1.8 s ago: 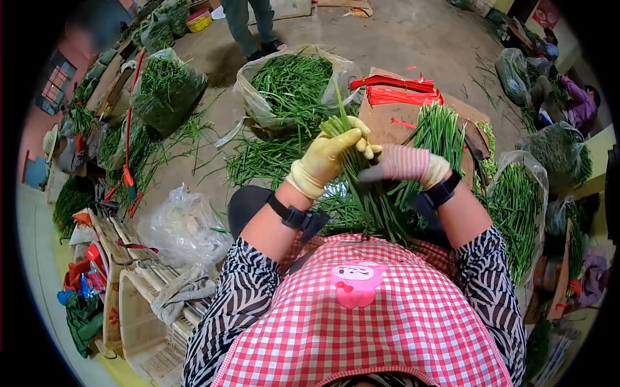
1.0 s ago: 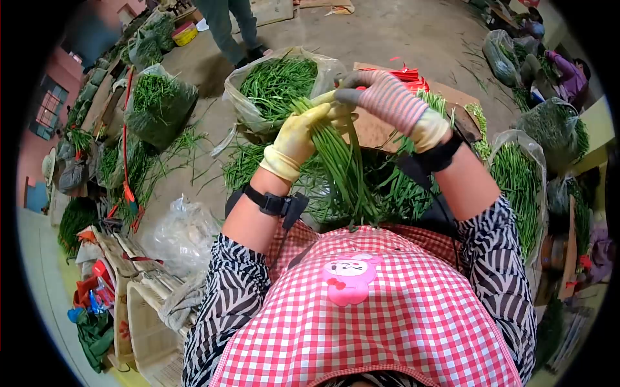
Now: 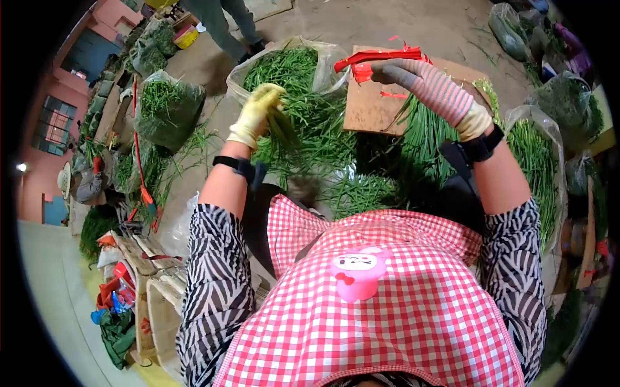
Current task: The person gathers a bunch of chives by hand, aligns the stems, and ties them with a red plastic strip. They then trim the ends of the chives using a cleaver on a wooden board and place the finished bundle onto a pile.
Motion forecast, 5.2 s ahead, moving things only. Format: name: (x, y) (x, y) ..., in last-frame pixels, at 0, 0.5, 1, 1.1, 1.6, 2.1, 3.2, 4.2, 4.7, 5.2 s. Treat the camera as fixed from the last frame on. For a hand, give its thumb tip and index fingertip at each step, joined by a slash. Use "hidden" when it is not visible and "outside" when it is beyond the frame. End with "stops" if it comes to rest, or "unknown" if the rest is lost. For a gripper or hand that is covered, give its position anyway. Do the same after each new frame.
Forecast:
bunch of green chives: (284, 134) (274, 99) (334, 74) (337, 73) (321, 82) (311, 67) (404, 136) (428, 143) stops
left hand: (277, 90)/(282, 90) (200, 46)/(203, 47) outside outside (260, 13)/(266, 15) (257, 20)/(254, 27) (422, 40)/(428, 42) (448, 98)/(455, 93) (450, 102)/(456, 98) (455, 104)/(474, 85)
right hand: (386, 75)/(376, 72) (426, 83)/(409, 83) (400, 103)/(397, 99) (390, 106)/(388, 101) (415, 81)/(403, 83) (315, 92)/(324, 82) (395, 117)/(391, 108) (440, 105)/(448, 107) (468, 106)/(467, 110) (461, 100)/(460, 103)

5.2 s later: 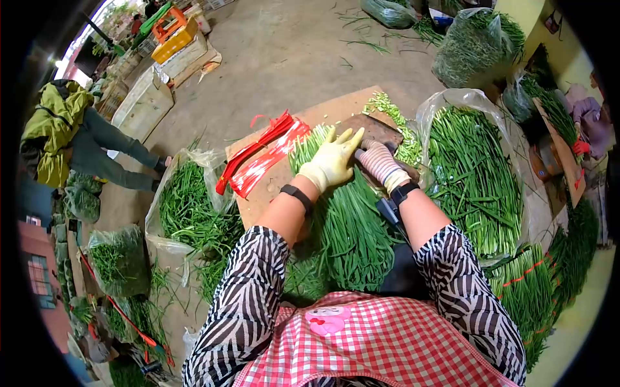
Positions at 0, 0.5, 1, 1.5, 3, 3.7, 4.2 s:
bunch of green chives: (349, 215) (349, 215) (339, 207) (339, 207) (341, 215) (338, 219) (339, 214)
red plastic strip: (278, 198) (281, 199) (284, 199) (351, 148) (325, 158) (323, 161) (324, 163)
left hand: (350, 165)/(361, 129) (346, 163)/(347, 124) (271, 150)/(270, 145) (277, 191)/(277, 196) (327, 145)/(332, 159) (325, 154)/(330, 171) (318, 166)/(321, 173)
right hand: (355, 151)/(357, 151) (349, 151)/(352, 148) (347, 147)/(355, 146) (351, 140)/(360, 142) (321, 167)/(323, 159) (331, 157)/(325, 142) (330, 156)/(331, 144)

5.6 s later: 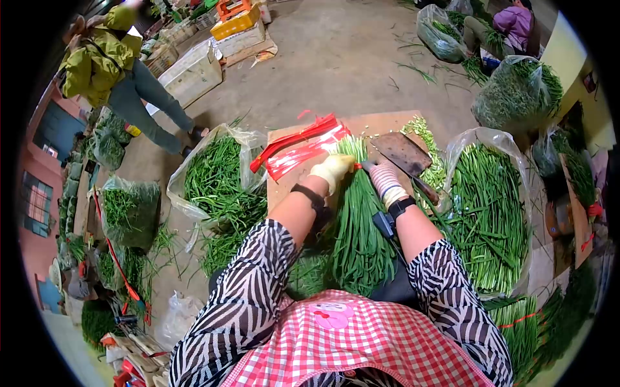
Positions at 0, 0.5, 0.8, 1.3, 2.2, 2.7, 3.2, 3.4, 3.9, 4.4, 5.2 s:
bunch of green chives: (360, 218) (357, 216) (362, 214) (359, 215) (360, 214) (360, 217) (360, 214) (362, 215) (337, 216) (304, 198) (307, 201)
red plastic strip: (357, 166) (356, 169) (357, 157) (355, 161) (351, 168) (348, 171) (358, 166) (358, 167) (332, 173) (363, 192) hidden
left hand: (354, 165)/(353, 171) (350, 172)/(351, 180) (359, 176)/(357, 175) (358, 169)/(357, 171) (349, 162)/(347, 163) (355, 153)/(362, 149) (355, 162)/(349, 163) (356, 170)/(351, 170) (344, 174)/(346, 175) (364, 203)/(357, 164) (382, 200)/(375, 177)
right hand: (363, 162)/(368, 164) (362, 161)/(367, 162) (358, 156)/(358, 154) (364, 146)/(369, 151) (362, 158)/(363, 160) (358, 170)/(356, 168) (362, 161)/(363, 163) (360, 156)/(364, 154) (352, 195)/(347, 176) (424, 177)/(422, 173) (419, 200)/(424, 198)

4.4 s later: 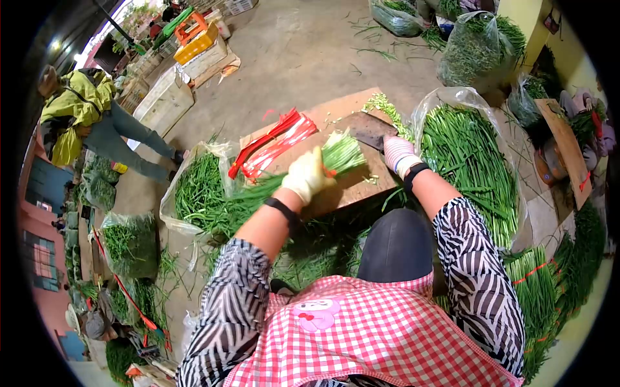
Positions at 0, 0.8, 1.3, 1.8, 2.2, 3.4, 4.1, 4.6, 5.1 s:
bunch of green chives: (276, 189) (282, 192) (283, 192) (283, 188) (292, 172) (218, 201) (205, 217) (208, 220) (221, 204)
red plastic strip: (330, 172) hidden hidden hidden hidden (152, 192) (172, 200) (183, 200) (181, 203)
cleaver: (372, 134) (365, 139) (357, 139) (372, 134) (374, 132) stops
left hand: (333, 182)/(320, 147) (352, 177)/(341, 157) (353, 178)/(342, 157) (351, 188)/(334, 140) (315, 179)/(306, 134) (151, 195)/(161, 179) (170, 202)/(184, 185) (182, 197)/(193, 186) (178, 203)/(191, 186)
right hand: (390, 147)/(388, 144) (384, 167)/(389, 164) (371, 161)/(374, 165) (386, 154)/(388, 155) (390, 155)/(386, 141) (324, 206)/(319, 190) (222, 229)/(219, 222) (238, 240)/(226, 234) (261, 287)/(255, 282)

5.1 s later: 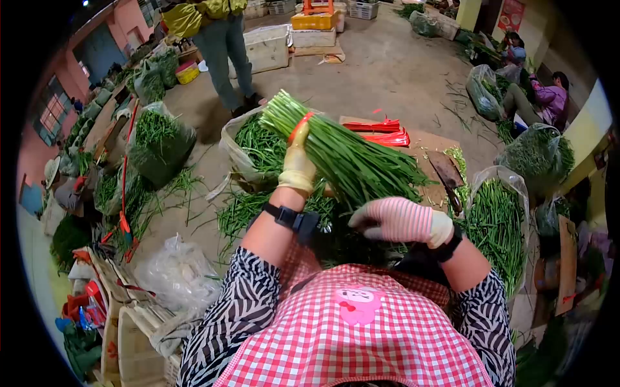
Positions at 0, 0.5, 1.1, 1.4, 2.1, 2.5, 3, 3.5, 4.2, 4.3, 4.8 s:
bunch of green chives: (339, 150) (339, 158) (340, 163) (328, 158) (330, 160) (320, 136) (436, 91) (524, 359) (440, 374) (441, 374) (440, 355)
red plastic strip: (300, 126) (304, 124) (301, 125) (271, 117) (273, 115) (253, 108) (442, 42) (533, 347) (441, 353) (440, 352) (444, 346)
left hand: (303, 123)/(317, 120) (308, 128)/(321, 119) (304, 129)/(322, 120) (274, 123)/(292, 111) (279, 122)/(295, 113) (262, 109)/(278, 105) (489, 113)/(490, 93) (535, 242)/(541, 221) (428, 185)/(432, 164) (423, 186)/(425, 164) (354, 192)/(346, 197)
right hand: (365, 230)/(357, 225) (370, 165)/(378, 160) (383, 145)/(380, 150) (420, 213)/(413, 202) (398, 159)/(394, 163) (433, 239)/(426, 228) (487, 191)/(496, 157) (514, 359)/(526, 345) (438, 367)/(458, 366) (438, 366)/(458, 366) (520, 304)/(522, 299)

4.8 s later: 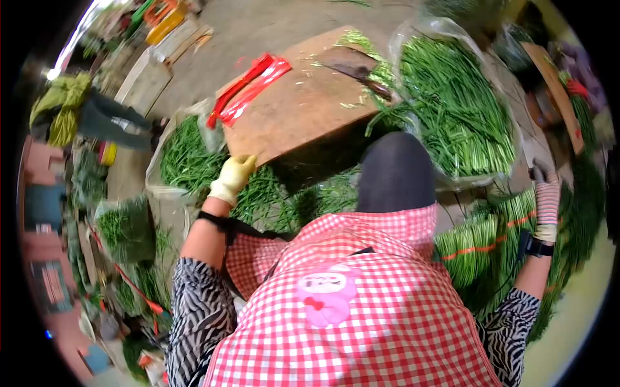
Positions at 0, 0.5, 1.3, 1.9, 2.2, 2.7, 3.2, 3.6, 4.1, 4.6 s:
red plastic strip: hidden hidden hidden (260, 92) (266, 93) (277, 96) (302, 103) (296, 103) (313, 90) (323, 91)
left hand: (256, 158)/(255, 167) (283, 183)/(287, 158) (271, 149)/(273, 133) (260, 123)/(243, 108) (264, 124)/(248, 108) (283, 122)/(269, 103) (271, 109)/(264, 92) (306, 133)/(290, 110) (300, 125)/(288, 98) (285, 140)/(278, 112)
right hand: (534, 169)/(534, 160) (299, 57)/(306, 51) (294, 57)/(297, 54) (289, 60)/(292, 57) (296, 62)/(294, 56) (303, 70)/(291, 48) (328, 73)/(326, 66) (340, 56)/(340, 50) (531, 102)/(527, 97) (497, 159)/(507, 157)

